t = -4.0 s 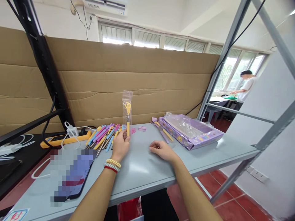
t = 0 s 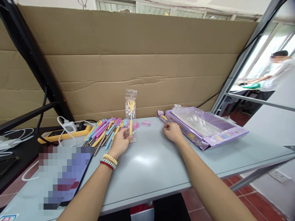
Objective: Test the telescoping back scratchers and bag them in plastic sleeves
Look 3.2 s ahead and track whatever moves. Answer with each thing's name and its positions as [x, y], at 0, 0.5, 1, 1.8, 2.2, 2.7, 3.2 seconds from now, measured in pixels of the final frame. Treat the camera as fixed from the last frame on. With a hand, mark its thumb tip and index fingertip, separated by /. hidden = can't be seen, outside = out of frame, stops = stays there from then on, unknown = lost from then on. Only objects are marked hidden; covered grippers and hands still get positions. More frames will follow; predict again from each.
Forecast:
yellow back scratcher in clear plastic sleeve: [131, 116] [132, 116] [140, 119] [151, 127] [149, 126] [111, 107] [105, 110]
left hand: [134, 136]/[132, 130] [132, 137]/[133, 131] [137, 139]/[138, 134] [142, 141]/[143, 138] [138, 138]/[140, 134] [114, 123]/[114, 121] [109, 124]/[109, 121]
right hand: [165, 129]/[163, 129] [164, 128]/[163, 129] [156, 125]/[156, 127] [148, 131]/[149, 132] [147, 133]/[148, 134] [136, 133]/[137, 133] [125, 133]/[129, 135]

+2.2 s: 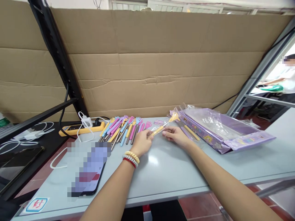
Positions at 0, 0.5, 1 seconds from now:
yellow back scratcher in clear plastic sleeve: [164, 126] [127, 105] [120, 107]
left hand: [152, 137]/[154, 133] [129, 121]/[129, 119] [123, 121]/[123, 119]
right hand: [162, 132]/[162, 133] [149, 132]/[150, 132] [137, 131]/[141, 134]

